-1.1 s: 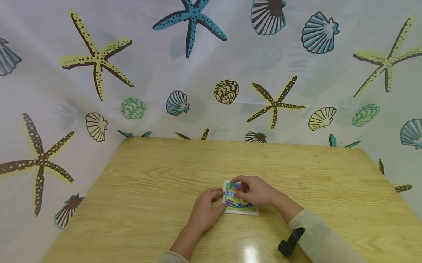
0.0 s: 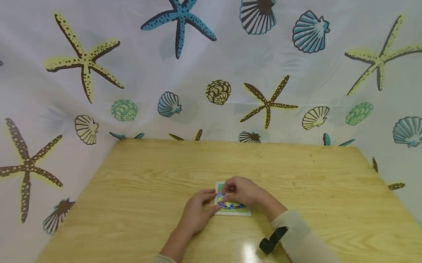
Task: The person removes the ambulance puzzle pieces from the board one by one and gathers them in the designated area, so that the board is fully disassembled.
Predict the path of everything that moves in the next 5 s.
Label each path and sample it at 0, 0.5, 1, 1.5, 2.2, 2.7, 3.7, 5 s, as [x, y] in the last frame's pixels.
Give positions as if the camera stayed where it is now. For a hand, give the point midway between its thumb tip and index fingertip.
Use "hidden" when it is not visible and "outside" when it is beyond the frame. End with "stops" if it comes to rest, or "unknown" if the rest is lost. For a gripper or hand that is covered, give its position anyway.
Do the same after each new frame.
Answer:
green corner puzzle piece: [222, 188] [222, 188] [223, 188] [224, 187] [229, 186] [251, 184] hidden hidden
right hand: [210, 189] [206, 186] [207, 187] [209, 180] [218, 178] [238, 176] [218, 178] [217, 180]

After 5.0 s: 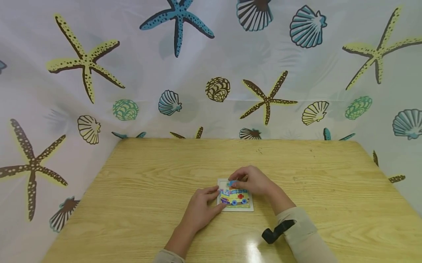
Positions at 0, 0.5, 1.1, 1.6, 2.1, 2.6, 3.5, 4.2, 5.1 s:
blue puzzle piece with red siren: [233, 184] [233, 184] [233, 184] [232, 184] [233, 184] [233, 184] [233, 184] [233, 180] [258, 179]
left hand: [211, 190] [212, 190] [217, 192] [216, 192] [219, 192] [221, 193] [218, 194] stops
right hand: [218, 177] [221, 176] [222, 176] [222, 176] [223, 176] [223, 176] [223, 175] [223, 172] [247, 170]

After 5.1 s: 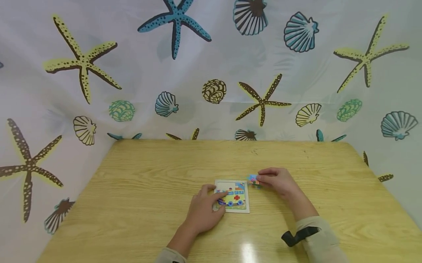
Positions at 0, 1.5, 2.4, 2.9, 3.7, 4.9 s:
blue puzzle piece with red siren: [253, 179] hidden hidden hidden hidden [271, 183]
blue and orange corner puzzle piece: [240, 186] [240, 186] [238, 185] [239, 186] [243, 182] [282, 180]
right hand: [243, 171] [237, 170] [220, 183] [222, 183] [227, 174] [265, 172]

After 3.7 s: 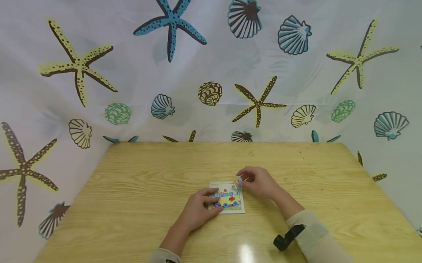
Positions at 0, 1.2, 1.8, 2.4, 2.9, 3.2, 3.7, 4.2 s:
blue and orange corner puzzle piece: [239, 183] [278, 181] [283, 185] stops
right hand: [224, 176] [261, 173] [264, 175] [235, 175] [213, 183] [206, 186] [205, 187] [208, 184]

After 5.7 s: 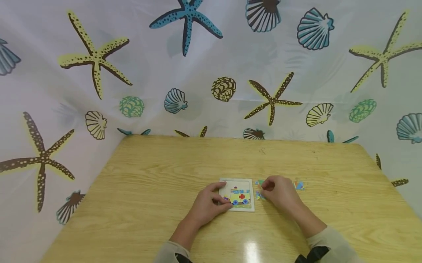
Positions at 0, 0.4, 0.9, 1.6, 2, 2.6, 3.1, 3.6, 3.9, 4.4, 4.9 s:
yellow center puzzle piece: [235, 193] [235, 193] [235, 193] [237, 192] [240, 192] [254, 190] [270, 193] [278, 195] [277, 196] hidden hidden
right hand: [245, 184] [230, 180] [221, 182] [221, 181] [227, 184] [242, 182] [257, 184] [264, 187] [261, 185] [235, 183] [229, 186]

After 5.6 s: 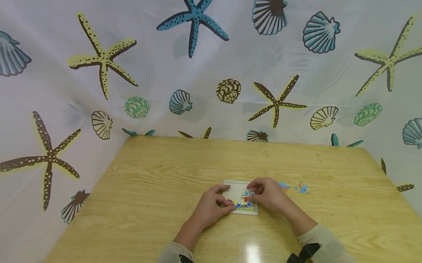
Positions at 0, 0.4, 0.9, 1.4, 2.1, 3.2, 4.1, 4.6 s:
red cross puzzle piece: [248, 196] [251, 194] [261, 195] [282, 196] [302, 199] stops
left hand: [220, 201] [221, 200] [221, 200] [222, 197] [222, 194] stops
right hand: [233, 187] [238, 182] [248, 183] [267, 185] [283, 187] [231, 187] [224, 191] [218, 189]

